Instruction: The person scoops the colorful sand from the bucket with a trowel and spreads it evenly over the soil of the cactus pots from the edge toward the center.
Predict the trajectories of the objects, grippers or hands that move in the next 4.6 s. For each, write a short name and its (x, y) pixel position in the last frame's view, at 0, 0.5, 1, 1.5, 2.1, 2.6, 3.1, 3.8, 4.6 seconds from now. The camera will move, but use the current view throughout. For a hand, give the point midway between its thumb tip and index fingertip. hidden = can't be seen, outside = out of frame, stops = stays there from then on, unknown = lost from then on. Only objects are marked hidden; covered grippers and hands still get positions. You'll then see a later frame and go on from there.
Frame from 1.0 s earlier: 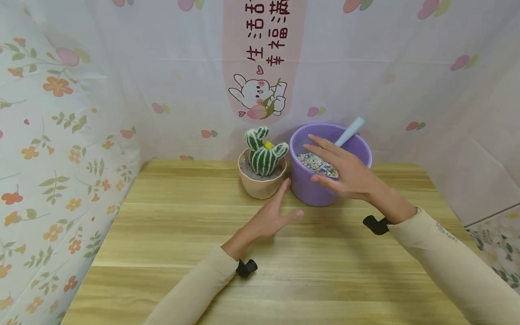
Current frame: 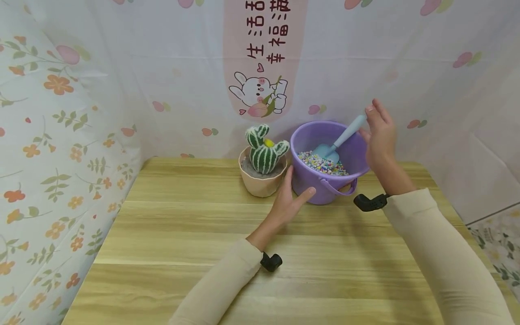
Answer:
right hand: (376, 102) (376, 107) (369, 109) (360, 111) (350, 114) (343, 119) (343, 121) (345, 123) (351, 119)

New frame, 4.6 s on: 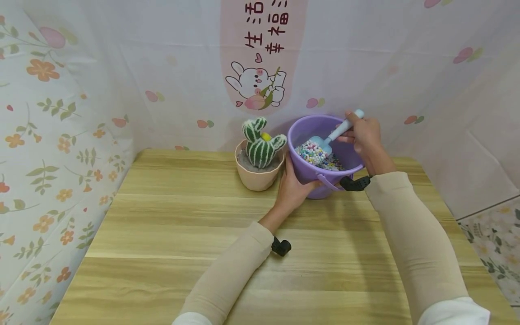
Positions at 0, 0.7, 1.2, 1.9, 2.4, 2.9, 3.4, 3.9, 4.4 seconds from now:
light blue trowel: (328, 140) (331, 135) (334, 131) (341, 131) (345, 134) (349, 141) (350, 149) (345, 158) (338, 168)
right hand: (350, 114) (356, 110) (364, 108) (374, 107) (380, 110) (389, 119) (391, 130) (388, 141) (377, 150)

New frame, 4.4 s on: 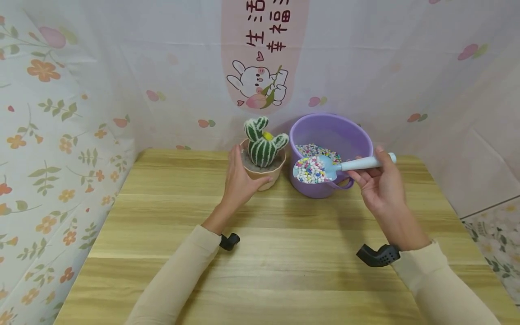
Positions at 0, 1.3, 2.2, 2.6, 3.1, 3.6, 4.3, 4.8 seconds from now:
light blue trowel: (340, 167) (324, 190) (314, 196) (311, 197) (309, 197) (311, 193) (309, 187) (307, 185)
cactus in peach pot: (262, 157) (262, 158) (259, 166) (256, 172) (254, 176) (252, 179) stops
left hand: (257, 160) (255, 159) (251, 168) (248, 173) (245, 179) (245, 183) stops
right hand: (380, 149) (360, 173) (350, 182) (348, 182) (347, 184) (347, 180) (345, 173) (343, 169)

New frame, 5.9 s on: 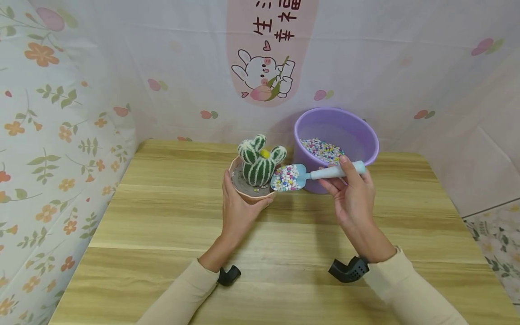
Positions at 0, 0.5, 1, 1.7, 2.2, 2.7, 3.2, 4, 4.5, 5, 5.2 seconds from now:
light blue trowel: (311, 175) (310, 174) (312, 173) (312, 170) (313, 168) (315, 166) (313, 165) (309, 165) (310, 162) (310, 157) (309, 156)
right hand: (346, 158) (346, 158) (346, 156) (346, 152) (347, 150) (349, 150) (347, 149) (339, 151) (340, 148) (336, 142) (335, 140)

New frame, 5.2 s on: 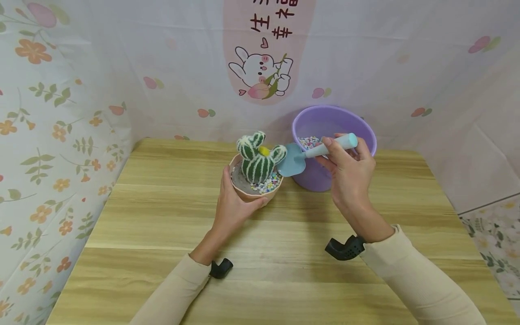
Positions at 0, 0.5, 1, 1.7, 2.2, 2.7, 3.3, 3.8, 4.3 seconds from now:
light blue trowel: (308, 153) (309, 150) (308, 147) (310, 141) (313, 138) (314, 135) (317, 134) (330, 133) (340, 131)
left hand: (249, 180) (249, 179) (249, 177) (248, 174) (245, 172) (243, 170) stops
right hand: (333, 137) (336, 134) (333, 132) (340, 124) (343, 120) (347, 117) (350, 113) (366, 110) (380, 107)

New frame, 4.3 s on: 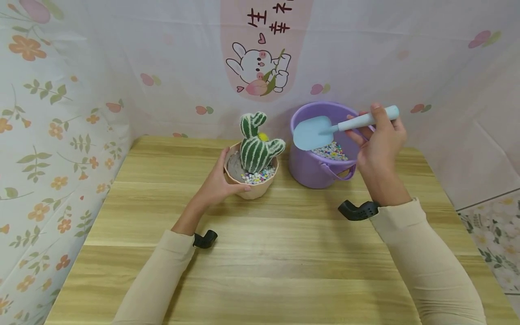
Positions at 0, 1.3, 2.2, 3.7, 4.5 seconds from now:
light blue trowel: (338, 127) (362, 127) (365, 123) (348, 125) (339, 125)
right hand: (379, 104) (400, 105) (393, 98) (369, 102) (360, 103)

